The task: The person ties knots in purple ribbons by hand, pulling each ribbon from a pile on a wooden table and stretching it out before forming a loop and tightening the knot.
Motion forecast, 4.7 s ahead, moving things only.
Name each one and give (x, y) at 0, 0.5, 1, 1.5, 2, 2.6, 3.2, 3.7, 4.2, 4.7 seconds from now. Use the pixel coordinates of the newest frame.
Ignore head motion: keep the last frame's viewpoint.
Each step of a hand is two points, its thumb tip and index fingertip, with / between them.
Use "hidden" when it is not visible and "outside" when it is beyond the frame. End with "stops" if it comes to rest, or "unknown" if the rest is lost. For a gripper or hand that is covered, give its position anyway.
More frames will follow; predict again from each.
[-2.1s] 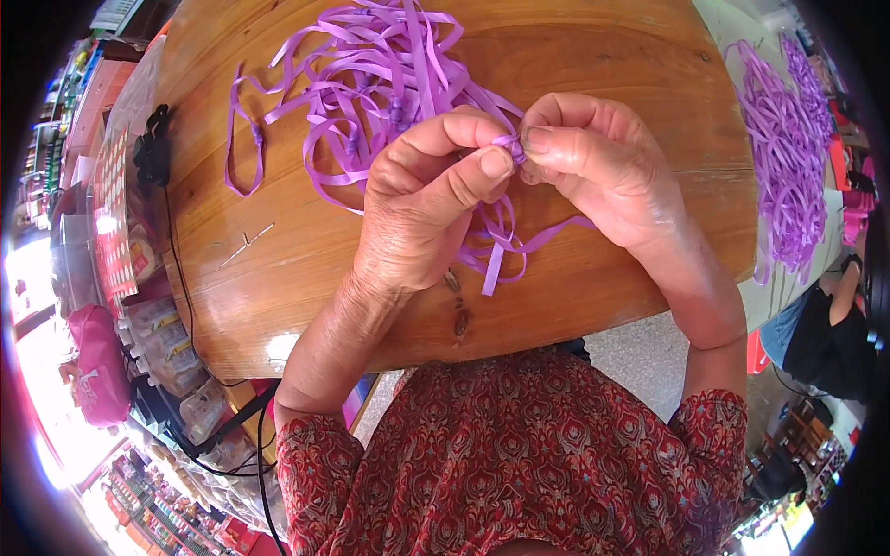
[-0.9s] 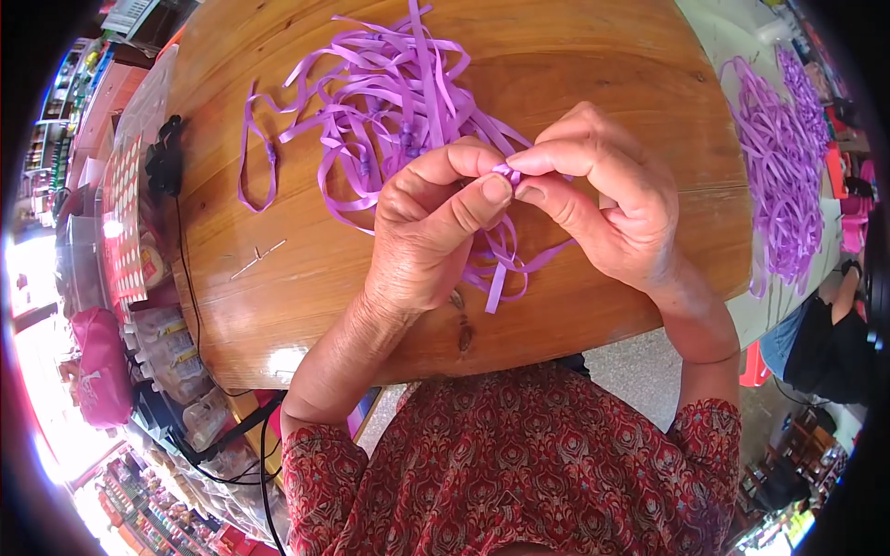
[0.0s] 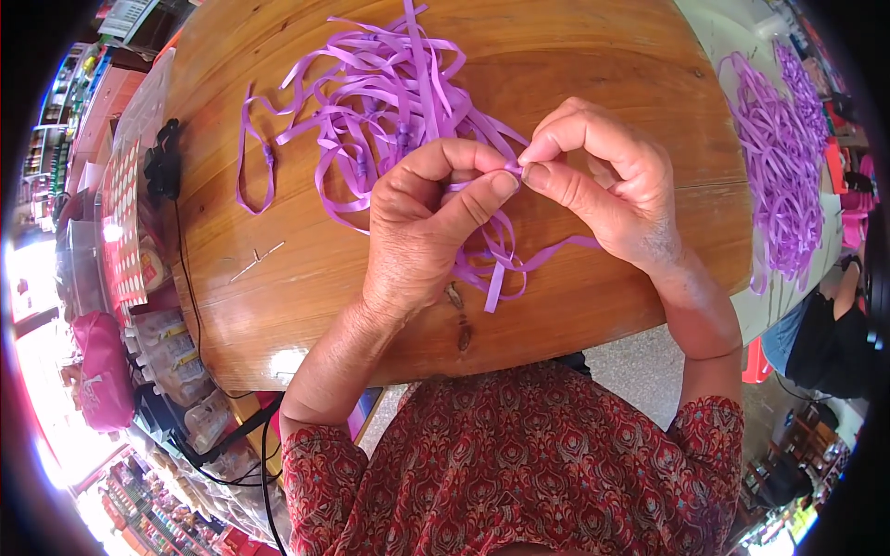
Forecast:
purple ribbon with beads: (513, 170) (516, 168) (506, 169) (506, 169) (506, 133) (490, 91) (469, 181) (498, 167) (481, 108) (517, 118)
left hand: (506, 181)/(503, 164) (489, 179)/(499, 165) (489, 175)/(496, 160) (482, 175)/(488, 170) (474, 168)/(472, 160) (392, 151)/(392, 136) (477, 192)/(482, 168) (419, 192)/(416, 185) (185, 238)/(183, 239) (161, 265)/(165, 269)
right hand: (533, 175)/(538, 163) (536, 171)/(541, 159) (525, 192)/(505, 136) (538, 182)/(535, 159) (614, 113)/(612, 97) (741, 52)/(744, 30) (513, 216)/(490, 163) (580, 154)/(590, 148) (749, 116)/(754, 110) (800, 142)/(799, 128)

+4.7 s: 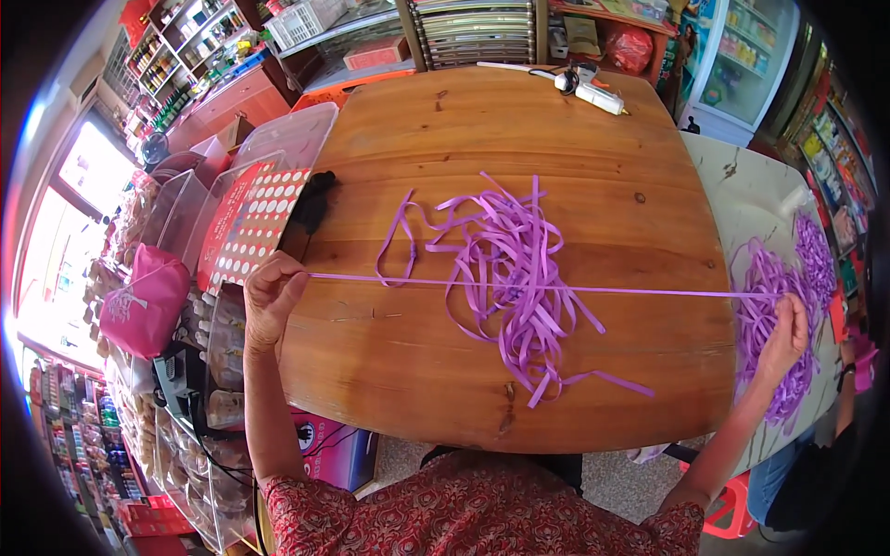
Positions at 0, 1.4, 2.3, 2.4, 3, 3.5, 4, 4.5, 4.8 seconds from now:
purple ribbon with beads: (584, 289) (547, 318) (559, 321) (559, 321) (553, 325) (555, 328) (553, 337) (554, 348) (554, 353)
left hand: (305, 275)/(305, 279) (503, 301)/(517, 283) (538, 324)/(546, 326) (538, 324)/(546, 326) (542, 324)/(548, 333) (543, 329)/(547, 336) (549, 343)/(550, 341) (556, 359)/(551, 347) (556, 362)/(551, 354)
right hand: (785, 304)/(786, 293) (626, 291)/(631, 269) (564, 332)/(567, 312) (564, 332)/(566, 313) (560, 329)/(560, 316) (563, 329)/(564, 316) (558, 344)/(560, 330) (563, 350)/(563, 338) (558, 363)/(563, 339)

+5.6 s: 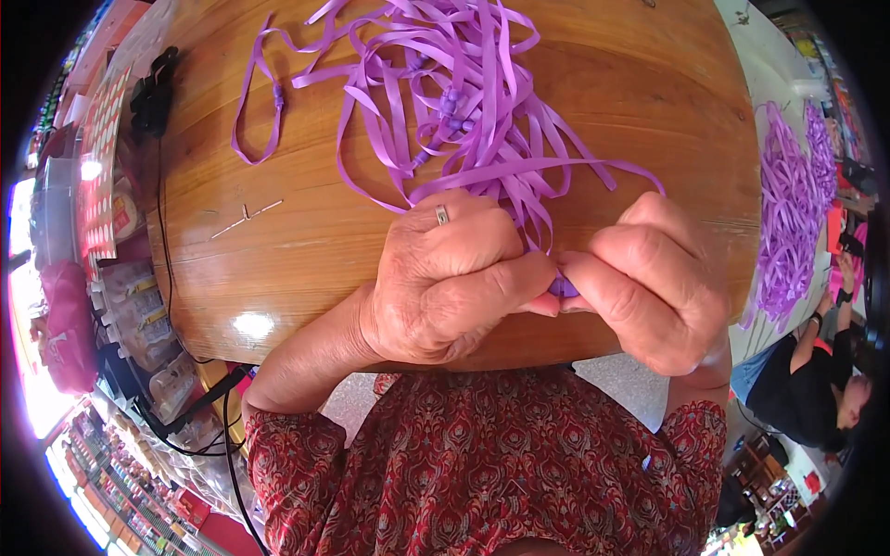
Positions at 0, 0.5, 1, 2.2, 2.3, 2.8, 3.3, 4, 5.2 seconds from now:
purple ribbon with beads: (562, 285) (585, 255) (563, 283) (741, 139) (746, 169) hidden hidden hidden hidden
purple ribbon with beads: (573, 255) (573, 255) (573, 255) (573, 255) (573, 255) (573, 255) (529, 255) (592, 147) (579, 165)
left hand: (543, 308)/(543, 272) (535, 331)/(537, 305) (543, 317)/(541, 274) (462, 151)/(470, 116) (462, 152)/(473, 118) (477, 157)/(491, 133) (488, 167)/(502, 145) (485, 182)/(489, 160) (568, 173)/(575, 175)
right hand: (579, 299)/(580, 255) (571, 330)/(574, 290) (569, 327)/(579, 278) (852, 227)/(836, 208) unknown

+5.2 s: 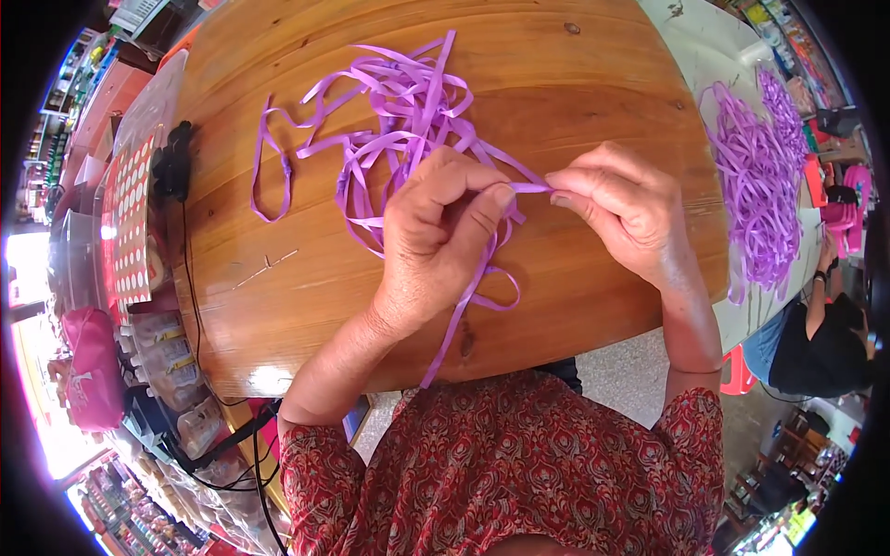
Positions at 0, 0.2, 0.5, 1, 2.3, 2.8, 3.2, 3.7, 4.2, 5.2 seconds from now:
purple ribbon with beads: (526, 188) (527, 202) (522, 206) (515, 182) (511, 218) (517, 211) (526, 224) (515, 215) (516, 214) (527, 216)
left hand: (506, 194)/(512, 194) (495, 187)/(500, 187) (516, 206)/(517, 192) (517, 210)/(517, 189) (512, 215)/(513, 209) (516, 218)/(511, 207) (524, 236)/(520, 216) (495, 220)/(505, 205) (496, 216)/(514, 205) (515, 222)/(516, 205)
right hand: (560, 198)/(559, 179) (559, 230)/(553, 211) (541, 233)/(519, 211) (532, 209)/(516, 176) (539, 217)/(526, 184) (536, 212)/(540, 207) (543, 213)/(540, 214) (540, 216)/(535, 194) (532, 220)/(530, 205) (561, 208)/(564, 192)

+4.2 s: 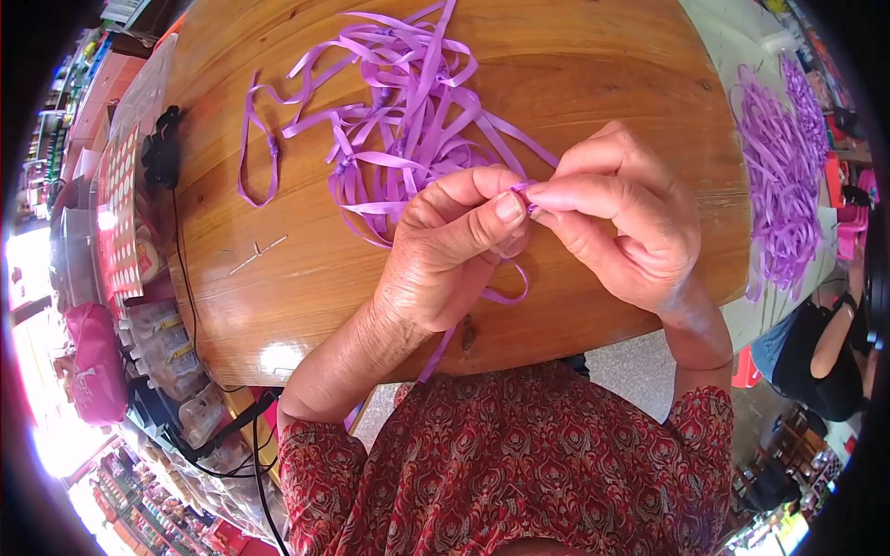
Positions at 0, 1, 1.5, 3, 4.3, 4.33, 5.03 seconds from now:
purple ribbon with beads: (526, 197) (538, 200) (537, 201) (538, 202) (542, 198) (541, 199) (550, 196)
left hand: (502, 203)/(524, 189) (525, 209)/(526, 188) (526, 204)/(525, 189) (529, 208)/(526, 198) (526, 203)/(523, 194) stops
right hand: (544, 207)/(543, 192) (578, 195)/(583, 177) (554, 210)/(553, 192) (568, 201)/(553, 190) (582, 196)/(574, 177) (580, 197)/(569, 180) (580, 187)/(571, 181)

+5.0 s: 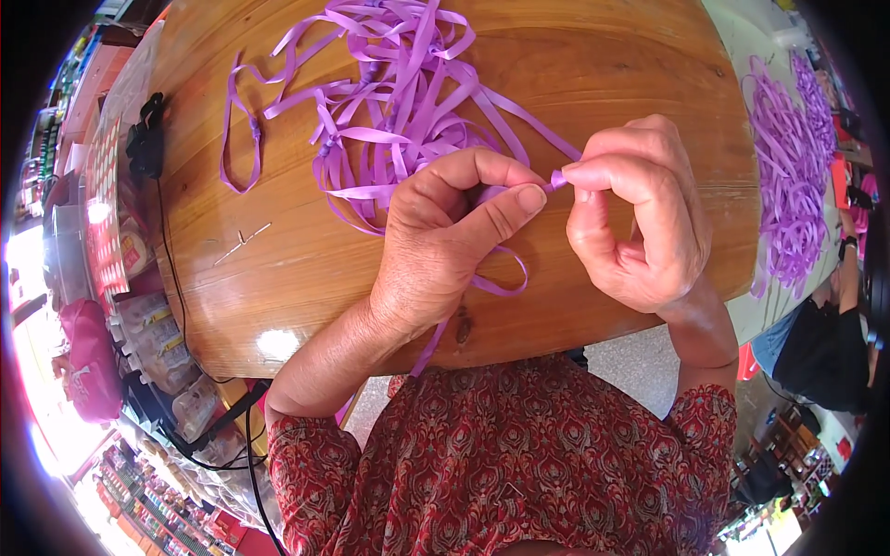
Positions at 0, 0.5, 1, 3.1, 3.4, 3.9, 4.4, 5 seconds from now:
purple ribbon with beads: (556, 181) (558, 175) (538, 194) (535, 133) (585, 156) (512, 99) (559, 137) (566, 157)
left hand: (532, 184)/(531, 177) (528, 189)/(524, 182) (524, 190)/(524, 182) (207, 175)/(213, 157) (601, 182)/(587, 133) (410, 100)/(403, 44) (536, 152)/(539, 147) (535, 139)/(532, 117)
right hand: (590, 172)/(582, 166) (600, 168)/(592, 160) (553, 205)/(545, 162) (602, 135)/(588, 115) (607, 152)/(607, 128) (594, 142)/(598, 122) (592, 139)/(589, 113) (600, 193)/(574, 171)

